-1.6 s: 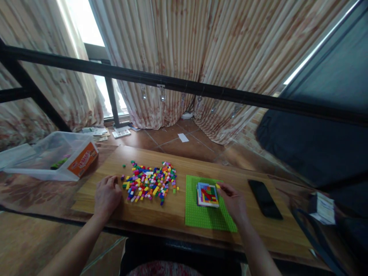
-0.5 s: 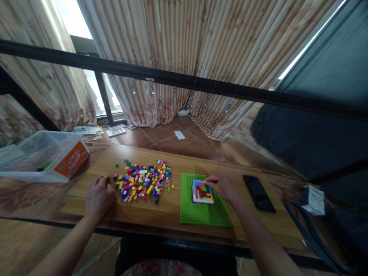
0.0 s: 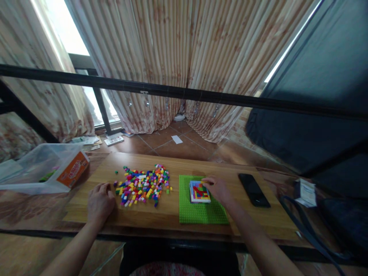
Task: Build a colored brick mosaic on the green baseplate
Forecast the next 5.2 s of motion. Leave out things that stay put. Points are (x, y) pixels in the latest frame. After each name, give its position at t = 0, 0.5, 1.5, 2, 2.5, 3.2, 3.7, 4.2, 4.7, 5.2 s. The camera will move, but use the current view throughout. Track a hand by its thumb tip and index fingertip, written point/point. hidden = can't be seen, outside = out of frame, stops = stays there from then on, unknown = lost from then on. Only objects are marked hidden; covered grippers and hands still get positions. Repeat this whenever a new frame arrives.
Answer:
right hand: (204, 183)/(201, 183) (204, 192)/(201, 194) (209, 189)/(208, 191) (208, 188)/(208, 190) (208, 188)/(208, 190) (207, 188)/(207, 190) (221, 187)/(216, 190) (199, 202)/(209, 192) (197, 196)/(214, 190) (202, 201)/(208, 195)

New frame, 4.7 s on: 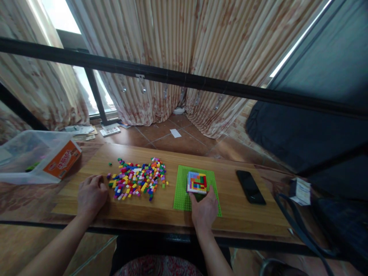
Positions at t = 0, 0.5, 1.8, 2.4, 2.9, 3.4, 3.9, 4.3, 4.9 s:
yellow brick: hidden hidden hidden hidden (151, 190) (177, 208) (189, 208) (170, 212) (157, 200)
right hand: (193, 192)/(211, 186) (198, 197)/(205, 191) (172, 214)/(167, 212) (142, 193)/(145, 184) (154, 196)/(155, 185) (178, 215)/(177, 203) (190, 212)/(190, 205) (172, 218)/(170, 212) (159, 203)/(158, 199)

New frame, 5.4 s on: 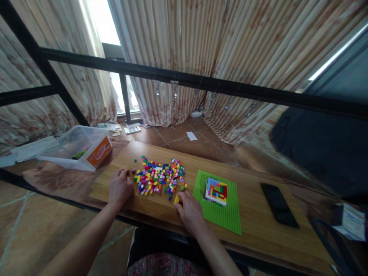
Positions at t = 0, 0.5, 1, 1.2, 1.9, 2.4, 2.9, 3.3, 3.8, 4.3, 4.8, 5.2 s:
yellow brick: (177, 199) (215, 185) stops
right hand: (178, 204)/(176, 199) (216, 188)/(215, 183) (212, 186)/(212, 180) (216, 181)/(214, 177) (211, 180)/(209, 182) (225, 177)/(220, 177) (199, 205)/(196, 201) (207, 192)/(203, 194) (208, 196)/(204, 197) (172, 207)/(168, 204) (176, 196)/(172, 194) (162, 189)/(160, 189)

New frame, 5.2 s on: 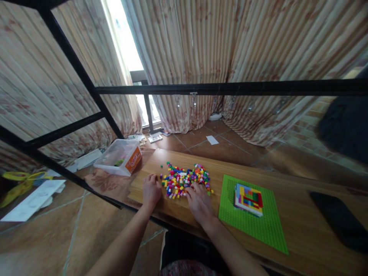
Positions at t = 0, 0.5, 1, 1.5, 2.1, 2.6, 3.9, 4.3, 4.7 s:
white brick: hidden hidden hidden (232, 229) (260, 210) (205, 206) (204, 201) stops
right hand: (188, 192)/(186, 193) (186, 174)/(183, 173) (195, 188)/(191, 189) (238, 232)/(235, 227) (267, 212)/(264, 212) (211, 206)/(206, 208) (205, 179)/(201, 178) (189, 180)/(186, 180) (200, 185)/(196, 182)

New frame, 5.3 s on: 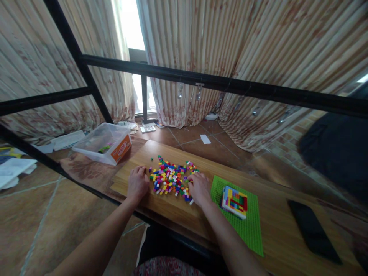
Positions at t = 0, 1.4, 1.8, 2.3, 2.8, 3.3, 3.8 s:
red brick: hidden (183, 179) (188, 181) (240, 215) (255, 207) (235, 192) (235, 193)
right hand: (190, 183)/(187, 181) (186, 179)/(184, 177) (190, 183)/(186, 180) (235, 217)/(235, 207) (256, 210)/(253, 203) (236, 195)/(235, 189) (235, 195)/(238, 194)

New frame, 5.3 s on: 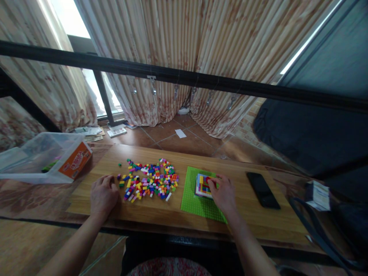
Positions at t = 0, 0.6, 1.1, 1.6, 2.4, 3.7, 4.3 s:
right hand: (210, 180)/(209, 182) (209, 181)/(206, 180) (206, 182)/(206, 175) (207, 181)/(206, 179) (207, 181)/(206, 180) (204, 176)/(202, 178) (219, 169)/(214, 172)

